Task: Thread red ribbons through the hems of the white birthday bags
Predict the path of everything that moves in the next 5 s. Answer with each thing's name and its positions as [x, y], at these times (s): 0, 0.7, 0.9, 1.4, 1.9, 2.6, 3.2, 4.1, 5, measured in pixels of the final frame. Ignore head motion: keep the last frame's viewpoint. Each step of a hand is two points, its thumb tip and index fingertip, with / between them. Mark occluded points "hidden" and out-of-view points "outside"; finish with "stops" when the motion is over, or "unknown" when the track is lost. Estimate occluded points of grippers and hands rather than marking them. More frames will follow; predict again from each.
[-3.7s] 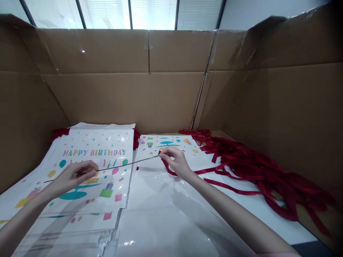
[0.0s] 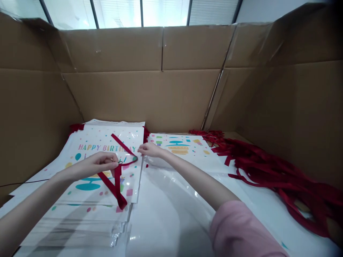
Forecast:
thin metal threading wire: [46, 179] [96, 154] [111, 150] [112, 148] [114, 145] [117, 142] [118, 150] [120, 146] [123, 152]
red satin ribbon: [119, 194] [124, 199] [125, 197] [119, 194] [116, 195] [114, 191] [121, 178] [111, 159] [122, 169]
white birthday bag: [177, 211] [185, 195] [185, 191] stops
left hand: [123, 166]/[116, 172] [147, 165]/[140, 168] [149, 161]/[142, 164] [149, 164]/[144, 166] [149, 162]/[143, 163] [148, 159]/[149, 154] [148, 157]/[149, 152] [144, 159]/[151, 149] [121, 148]/[119, 145]
right hand: [138, 152]/[139, 155] [145, 159]/[146, 163] [148, 159]/[149, 163] [148, 161]/[148, 165] [147, 160]/[145, 165] unknown

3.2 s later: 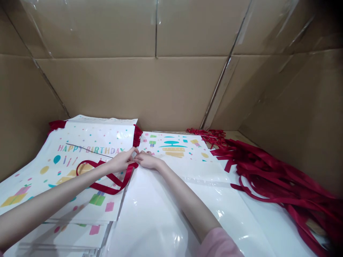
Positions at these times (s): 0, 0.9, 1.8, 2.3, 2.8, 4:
thin metal threading wire: [100, 153] [103, 149] [107, 156] [107, 157] [107, 157] hidden
red satin ribbon: [102, 187] [90, 165] [105, 175] [99, 175] [100, 175] [123, 171]
left hand: [136, 162]/[139, 155] [132, 164]/[140, 152] [104, 151]/[104, 147] [81, 155]/[78, 147] [80, 150]/[76, 146] [131, 169]/[132, 161]

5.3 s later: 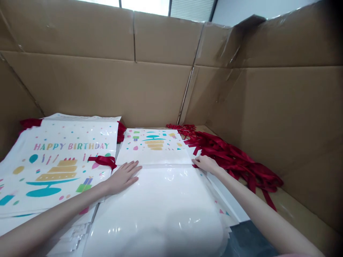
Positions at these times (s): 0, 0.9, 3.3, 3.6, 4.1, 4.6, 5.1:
thin metal threading wire: hidden hidden [239, 110] [162, 139] [91, 164] [157, 138] [44, 167]
red satin ribbon: [105, 161] [105, 162] [235, 146] [170, 166] [171, 171] [168, 170] [157, 141]
white birthday bag: [158, 211] [160, 209] [161, 219] [163, 214] stops
left hand: [138, 178]/[143, 168] [138, 178]/[142, 164] [153, 172]/[165, 163] [162, 143]/[165, 137] [154, 144]/[154, 145] [158, 139]/[157, 141] [150, 123]/[146, 128]
right hand: [194, 160]/[197, 164] [197, 158]/[202, 161] [240, 105]/[241, 112] [171, 131]/[174, 138] [164, 142]/[163, 142] [157, 142]/[160, 142] [158, 148]/[156, 148]

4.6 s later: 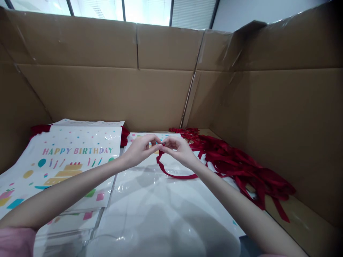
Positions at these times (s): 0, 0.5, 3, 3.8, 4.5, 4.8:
thin metal threading wire: [160, 143] [53, 173] [65, 125] [95, 135] [112, 118] [113, 120]
red satin ribbon: [171, 176] [160, 146] [95, 189] [100, 179] [120, 148] [123, 150]
white birthday bag: [167, 220] [167, 220] [291, 213] [202, 227] [180, 195] [180, 193]
left hand: [161, 144]/[160, 146] [152, 129]/[149, 133] [62, 134]/[69, 133] [93, 141]/[95, 142] [111, 120]/[110, 123] [110, 122]/[111, 124]
right hand: [160, 148]/[163, 147] [161, 153]/[158, 153] [145, 140]/[141, 134] [153, 210]/[153, 177] [132, 172]/[125, 175] [129, 172]/[126, 174]

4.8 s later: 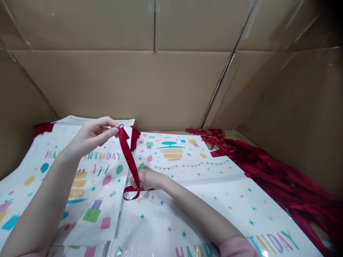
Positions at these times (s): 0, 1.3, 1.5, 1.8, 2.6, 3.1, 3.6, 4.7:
thin metal threading wire: [120, 126] [62, 155] [88, 157] [111, 158] [104, 160] [95, 165] [102, 171] [104, 177]
red satin ribbon: [134, 171] [134, 189] [137, 220] [137, 223] [135, 226] [136, 231] [137, 229] [130, 219]
white birthday bag: [206, 221] [206, 232] [205, 235] [205, 235] [204, 236] [204, 236] [205, 234] [207, 242]
left hand: [117, 130]/[118, 132] [122, 143]/[121, 146] unknown
right hand: [140, 185]/[137, 188] [153, 185]/[151, 192] [161, 194]/[158, 201] [159, 196]/[158, 202] [156, 205]/[156, 201] [157, 207]/[156, 185] [157, 207]/[155, 187] [157, 206]/[151, 190]

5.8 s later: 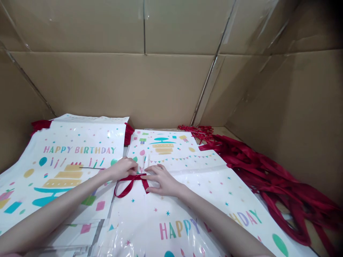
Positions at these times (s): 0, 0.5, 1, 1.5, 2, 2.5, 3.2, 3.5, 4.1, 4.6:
thin metal threading wire: [102, 168] [132, 173] [144, 171] [136, 174] [134, 174] hidden hidden hidden hidden hidden
red satin ribbon: [128, 188] [134, 177] [142, 179] [141, 178] [140, 178] [141, 177] [142, 177] [142, 177] [144, 179] [145, 179]
left hand: [135, 172]/[135, 174] [126, 171]/[125, 172] [143, 173]/[141, 174] [129, 172]/[126, 174] [122, 174]/[121, 176] [122, 173]/[121, 174] [130, 171]/[134, 175] [133, 174]/[132, 174] [137, 174]/[139, 175] [139, 173]/[142, 174]
right hand: [146, 191]/[141, 179] [148, 192]/[145, 172] [148, 193]/[144, 169] [148, 192]/[146, 172] [149, 191]/[146, 174] [148, 191]/[145, 175] [148, 191]/[141, 173] [148, 192]/[144, 168] unknown

